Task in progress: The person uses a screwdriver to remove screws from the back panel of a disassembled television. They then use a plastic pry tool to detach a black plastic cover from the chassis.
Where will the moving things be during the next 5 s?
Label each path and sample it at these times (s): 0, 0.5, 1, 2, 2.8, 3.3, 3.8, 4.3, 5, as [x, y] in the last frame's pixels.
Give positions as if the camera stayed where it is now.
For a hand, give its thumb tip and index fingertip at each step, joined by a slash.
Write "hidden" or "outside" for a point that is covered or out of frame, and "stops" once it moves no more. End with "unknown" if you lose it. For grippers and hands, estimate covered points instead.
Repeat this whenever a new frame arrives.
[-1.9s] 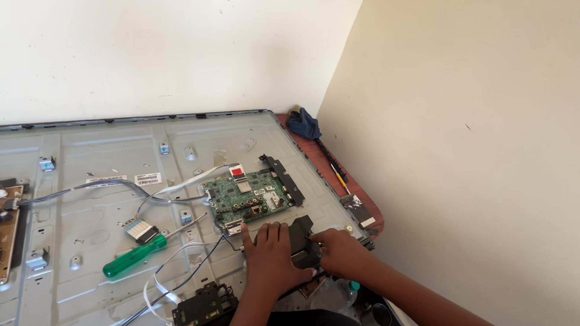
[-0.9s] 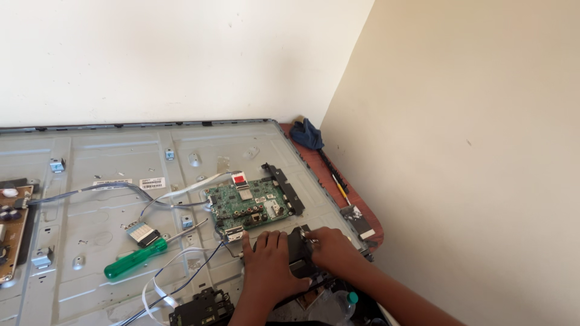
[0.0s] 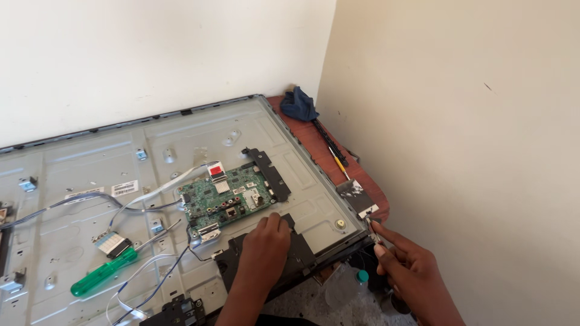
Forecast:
thin pry tool with pale flat tip: [379, 241] [377, 242] [382, 239] [346, 256] [314, 260] [295, 232] [295, 234] [299, 234] [297, 226]
left hand: [283, 237]/[280, 234] [283, 237]/[284, 233] [270, 213]/[269, 214] [315, 229]/[318, 232] [233, 233]/[243, 220] [284, 252]/[259, 235] stops
right hand: [376, 246]/[378, 226] [370, 243]/[372, 226] [375, 243]/[379, 227] [347, 269]/[337, 244] [318, 265]/[313, 253] [297, 239]/[296, 227] [293, 239]/[295, 231] [299, 242]/[298, 234] [306, 241]/[298, 232]

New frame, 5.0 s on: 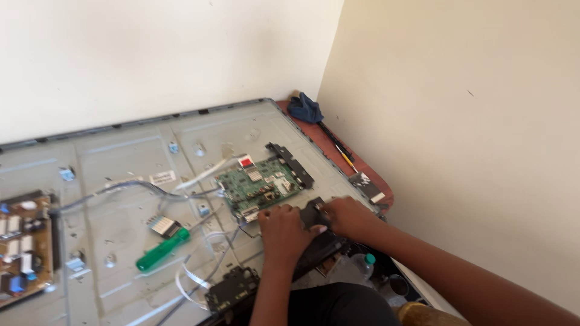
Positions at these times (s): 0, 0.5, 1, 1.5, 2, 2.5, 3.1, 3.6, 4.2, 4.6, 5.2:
thin pry tool with pale flat tip: [324, 211] [306, 207] [379, 231] [385, 215] [393, 214] [391, 214] [253, 316] outside outside outside outside
left hand: [321, 231]/[294, 220] [319, 229]/[298, 218] [319, 215]/[296, 207] [305, 200]/[299, 201] [359, 236]/[357, 217] [344, 270]/[356, 250] [214, 320]/[183, 272] outside outside outside outside
right hand: [334, 224]/[325, 217] [319, 220]/[313, 213] [372, 230]/[383, 205] [382, 220]/[395, 197] [390, 217]/[396, 199] [389, 220]/[387, 206] [267, 276]/[263, 251] outside outside outside outside

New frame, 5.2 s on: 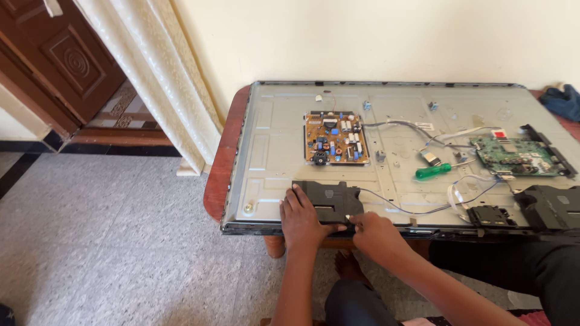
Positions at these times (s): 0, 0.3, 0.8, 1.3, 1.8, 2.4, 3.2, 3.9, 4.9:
thin pry tool with pale flat tip: [353, 221] [353, 220] [357, 223] [354, 249] [359, 245] [349, 245] [348, 243] [352, 237] [357, 236]
left hand: [346, 231]/[291, 186] [344, 230]/[291, 185] [340, 227]/[292, 188] [326, 227]/[295, 185] [356, 230]/[359, 241] [346, 235]/[353, 239] [347, 233]/[353, 235] [348, 230]/[354, 236] [356, 228]/[367, 233]
right hand: [361, 234]/[353, 223] [360, 231]/[353, 223] [363, 234]/[352, 222] [359, 258]/[357, 257] [360, 247]/[349, 256] [352, 249]/[340, 252] [346, 250]/[335, 253] [353, 241]/[343, 242] [359, 244]/[350, 251]

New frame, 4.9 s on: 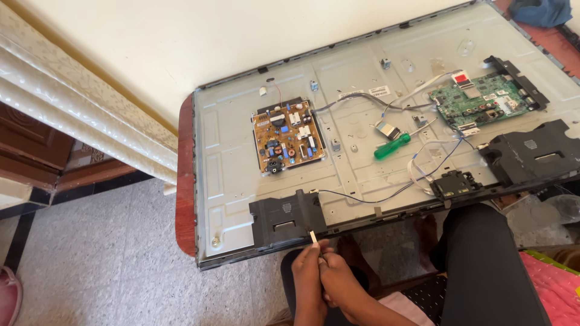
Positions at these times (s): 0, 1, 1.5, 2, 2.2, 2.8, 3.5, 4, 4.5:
thin pry tool with pale flat tip: [319, 252] [325, 254] [325, 253] [321, 256] [321, 252] [318, 257] [318, 258] [312, 250] [307, 251]
left hand: [315, 246]/[329, 244] [320, 249]/[336, 250] [319, 247]/[335, 249] [319, 253]/[334, 253] [317, 251]/[332, 253] [313, 251]/[331, 258] [314, 251]/[331, 258] [310, 245]/[326, 253] [308, 239]/[313, 252]
right hand: [322, 261]/[315, 270] [328, 258]/[324, 264] [325, 256]/[321, 260] [324, 260]/[324, 268] [324, 261]/[319, 264] [322, 269]/[318, 273] [320, 266]/[315, 276] [308, 258]/[302, 256] [300, 253]/[296, 249]

